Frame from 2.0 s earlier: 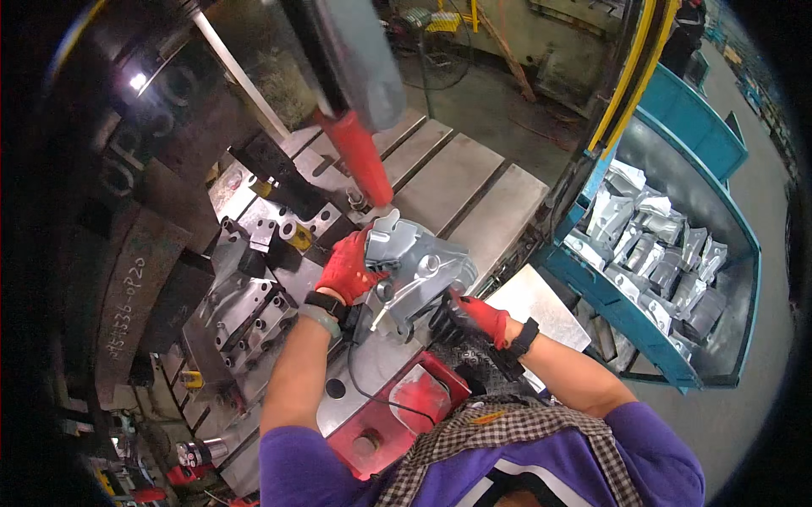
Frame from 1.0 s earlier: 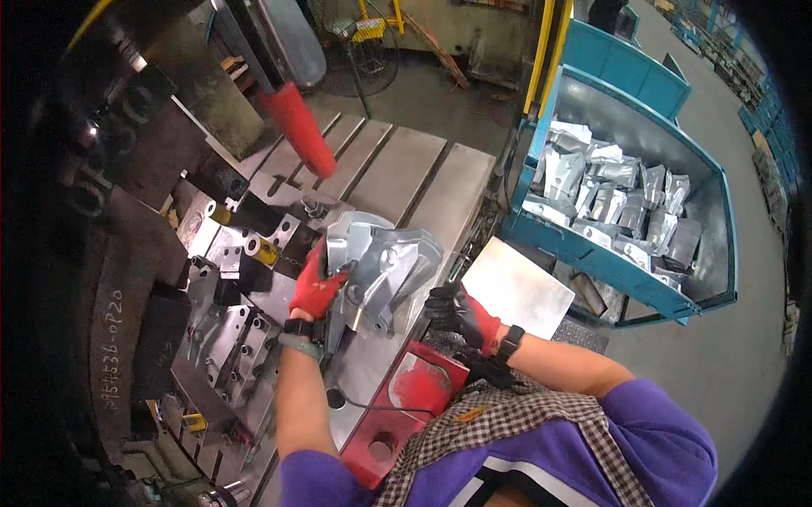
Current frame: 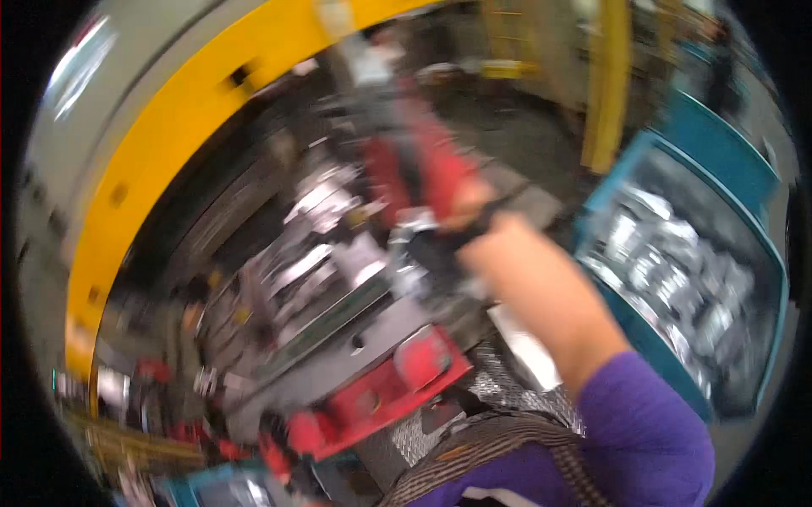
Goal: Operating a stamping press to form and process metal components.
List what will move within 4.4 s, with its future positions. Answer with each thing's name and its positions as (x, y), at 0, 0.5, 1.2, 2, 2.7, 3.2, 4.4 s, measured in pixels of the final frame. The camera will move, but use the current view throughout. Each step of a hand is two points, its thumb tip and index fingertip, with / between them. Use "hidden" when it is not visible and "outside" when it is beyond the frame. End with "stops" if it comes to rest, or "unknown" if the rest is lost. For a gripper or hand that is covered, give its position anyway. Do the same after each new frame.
red-handled metal pickup tongs: (368, 76) (440, 335) (459, 350) (464, 309) (355, 305) (328, 286) (424, 404)
red-handled metal pickup tongs: hidden (121, 361) (123, 347) (195, 376) (281, 411) (281, 413) (335, 449)
stamped metal bracket: hidden (416, 259) (416, 259) (419, 257) (308, 262) (306, 258) (296, 256)
left hand: (268, 422)/(270, 407) (195, 409)/(179, 392) (159, 354)/(141, 339) (217, 383)/(228, 374) (297, 420)/(309, 415) (298, 421)/(308, 417) (335, 468)/(331, 452)
right hand: (377, 137)/(361, 135) (469, 336)/(458, 355) (468, 361)/(468, 355) (467, 314)/(468, 322) (368, 310)/(364, 325) (332, 284)/(335, 291) (437, 415)/(434, 396)

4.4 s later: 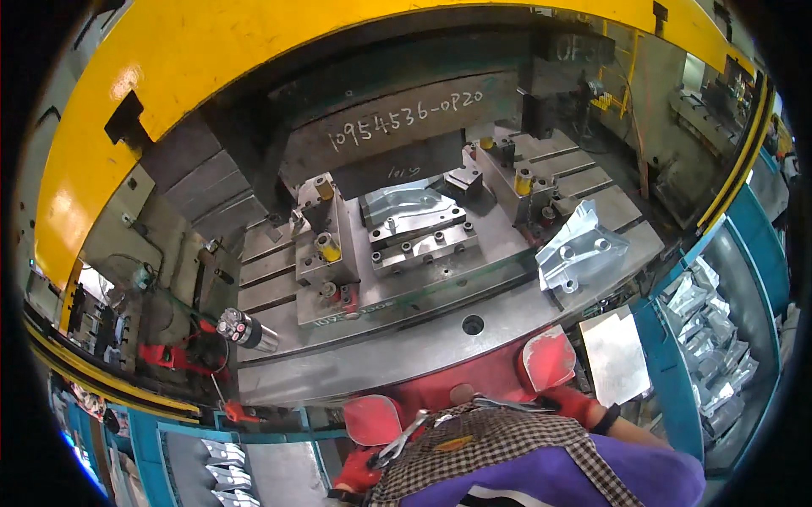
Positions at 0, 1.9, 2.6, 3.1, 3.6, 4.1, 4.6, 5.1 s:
red-handled metal pickup tongs: (527, 406) (538, 354) (558, 336) (603, 306) (462, 264) (426, 235) (524, 405) (528, 399)
red-handled metal pickup tongs: (396, 444) (417, 332) (403, 241) (417, 363) (419, 378) (396, 401) (409, 443) (406, 443)
stamped metal bracket: (406, 204) (406, 204) (396, 204) (424, 290) (419, 313) stops
stamped metal bracket: (581, 251) (581, 251) (581, 251) (581, 248) (434, 212) (400, 204) (407, 206) (407, 206)
left hand: (384, 465)/(381, 445) (410, 367)/(414, 355) (402, 257)/(414, 258) (415, 380)/(434, 382) (420, 394)/(436, 392) (398, 428)/(407, 422) (399, 466)/(391, 441) (399, 462)/(397, 442)
right hand: (541, 419)/(536, 399) (552, 375)/(546, 368) (571, 351)/(559, 349) (612, 313)/(604, 327) (479, 270)/(466, 283) (429, 244)/(445, 243) (547, 418)/(539, 397) (541, 408)/(538, 389)

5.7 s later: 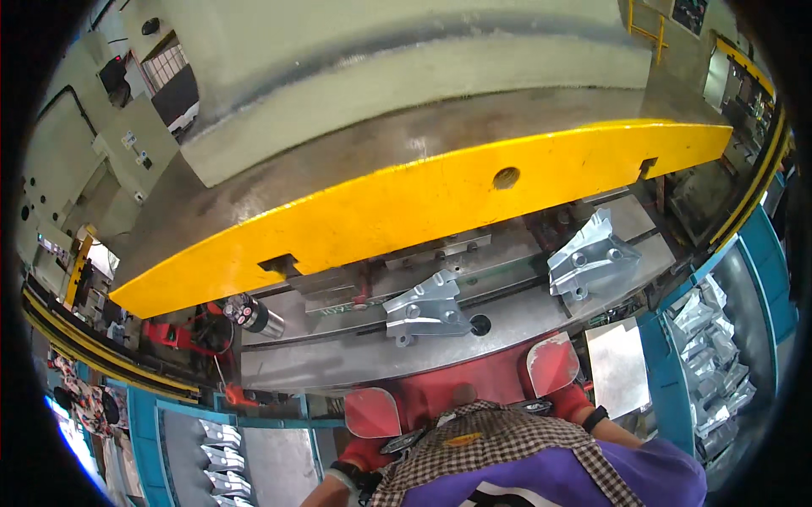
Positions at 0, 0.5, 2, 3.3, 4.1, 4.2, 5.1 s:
red-handled metal pickup tongs: (533, 407) (538, 372) (555, 295) (530, 405) (538, 406) (539, 405) (542, 351)
red-handled metal pickup tongs: (402, 442) (413, 388) (412, 371) (406, 440) (404, 442) (405, 443) (419, 236)
stamped metal bracket: (424, 201) (424, 201) (426, 307) stops
stamped metal bracket: (593, 257) (593, 257) (518, 241) (423, 197) hidden hidden (418, 201)
left hand: (398, 457)/(398, 436) (398, 410)/(401, 398) (412, 384)/(424, 383) (391, 460)/(391, 435) (398, 457)/(396, 436) (398, 456)/(396, 434) (419, 250)/(430, 255)
right hand: (542, 416)/(540, 394) (552, 390)/(547, 379) (570, 315)/(555, 322) (547, 420)/(545, 396) (547, 410)/(545, 389) (548, 410)/(546, 390) (563, 366)/(540, 367)

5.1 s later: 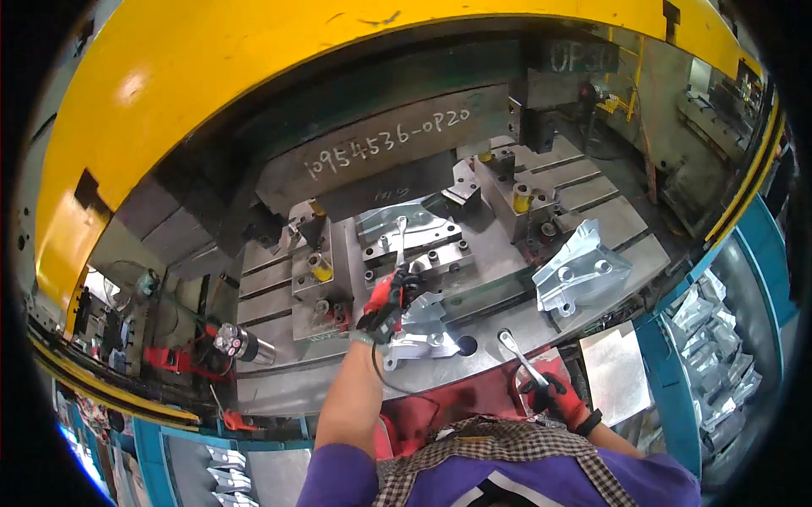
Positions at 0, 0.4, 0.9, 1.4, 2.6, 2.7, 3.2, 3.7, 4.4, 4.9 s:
red-handled metal pickup tongs: (532, 369) (577, 345) (588, 330) (441, 264) (528, 418) (529, 419) (533, 418) (537, 392) (541, 373) (545, 365)
red-handled metal pickup tongs: (400, 260) (400, 255) (399, 385) (399, 392) (397, 460) (396, 462) (397, 461) (394, 436) (398, 260) (403, 389)
stamped metal bracket: (398, 222) (401, 222) (415, 322) (417, 329) (417, 329) (417, 329) (417, 329) (417, 329) (417, 329) hidden
stamped metal bracket: (581, 269) (581, 269) (561, 270) (407, 223) (395, 230) (395, 230) (395, 230) (395, 230) (399, 219) (414, 326)
left hand: (400, 275)/(412, 278) (395, 268)/(409, 274) (397, 410)/(410, 407) (394, 425)/(402, 420) (391, 475)/(387, 454) (390, 476)/(387, 454) (395, 474)/(392, 450) (381, 456)/(385, 432) (399, 276)/(413, 279) (401, 412)/(416, 409)
right hand: (553, 385)/(530, 384) (586, 356)/(573, 358) (602, 342)/(588, 354) (455, 265)/(439, 280) (540, 426)/(537, 404) (541, 425)/(537, 402) (540, 427)/(538, 402) (549, 408)/(543, 396) (561, 382)/(537, 387) (556, 377)/(540, 382)

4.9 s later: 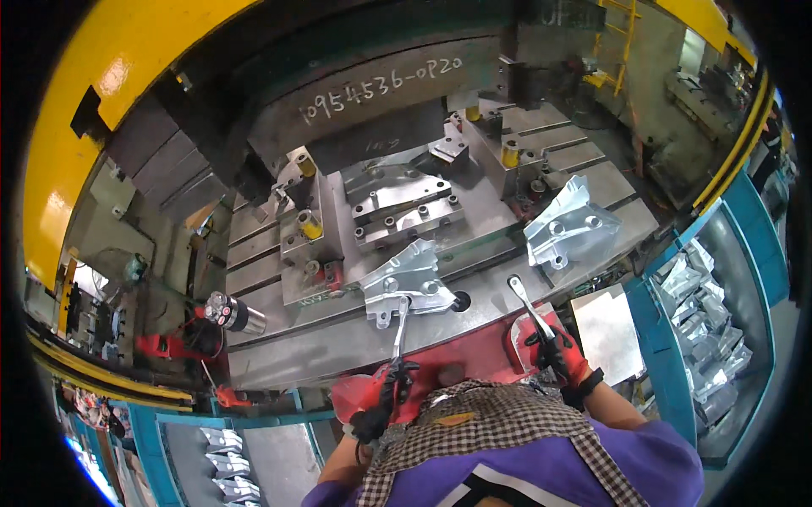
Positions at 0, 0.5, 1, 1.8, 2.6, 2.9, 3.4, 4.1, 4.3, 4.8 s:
red-handled metal pickup tongs: (539, 321) (593, 284) (541, 278) (561, 292) (427, 206) (434, 203) (413, 202) (489, 306) (505, 371) hidden
red-handled metal pickup tongs: (397, 349) (375, 368) (371, 367) (371, 366) (377, 372) (385, 368) (382, 369) (382, 407) (392, 428) (404, 421)
stamped metal bracket: (571, 226) (572, 225) (536, 225) (557, 235) (385, 186) (396, 181) (383, 180) stops
left hand: (397, 373)/(412, 370) (379, 391)/(388, 387) (379, 390)/(385, 389) (373, 387)/(382, 378) (369, 395)/(374, 389) (377, 395)/(379, 388) (379, 397)/(378, 392) (380, 436)/(381, 418) (389, 449)/(379, 420) (395, 440)/(394, 416)
right hand: (552, 331)/(535, 338) (606, 292)/(590, 306) (554, 285)/(544, 299) (568, 301)/(563, 309) (441, 209)/(435, 219) (448, 204)/(438, 215) (425, 201)/(418, 219) (503, 322)/(494, 317) (536, 382)/(530, 366) (535, 361)/(531, 339)

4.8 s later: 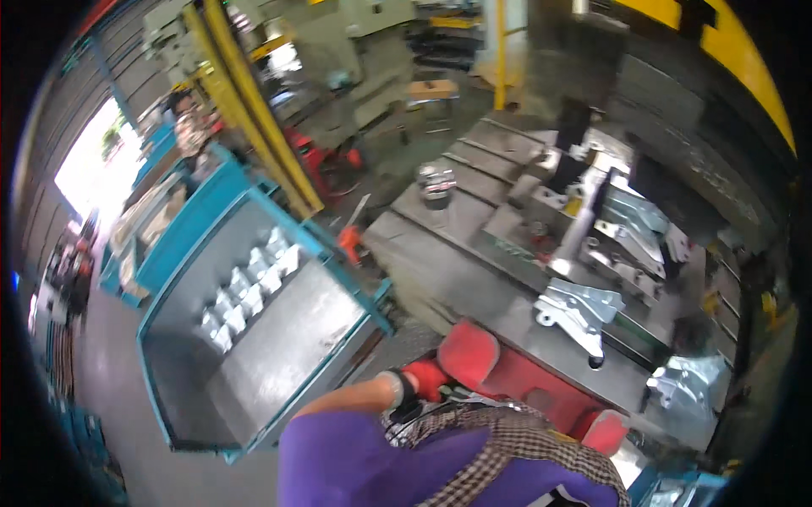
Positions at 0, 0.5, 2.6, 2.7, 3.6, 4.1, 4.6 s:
red-handled metal pickup tongs: hidden hidden (647, 430) (658, 438) (636, 269) (632, 362) (554, 449)
red-handled metal pickup tongs: (459, 394) (456, 394) (528, 335) (518, 336) (500, 339) (487, 377) (458, 393)
stamped metal bracket: (633, 222) hidden (580, 308) stops
stamped metal bracket: (689, 383) (689, 383) (689, 383) (689, 388) (639, 229) stops
left hand: (437, 399)/(456, 382) (439, 399)/(457, 382) (510, 357)/(516, 364) (501, 356)/(507, 363) (485, 366)/(492, 359) (470, 391)/(478, 381) (436, 399)/(452, 380)
right hand: (574, 449)/(588, 432) (552, 467)/(569, 446) (638, 446)/(631, 442) (653, 453)/(639, 453) (641, 274)/(623, 275) (627, 383)/(623, 373) (553, 469)/(572, 450)

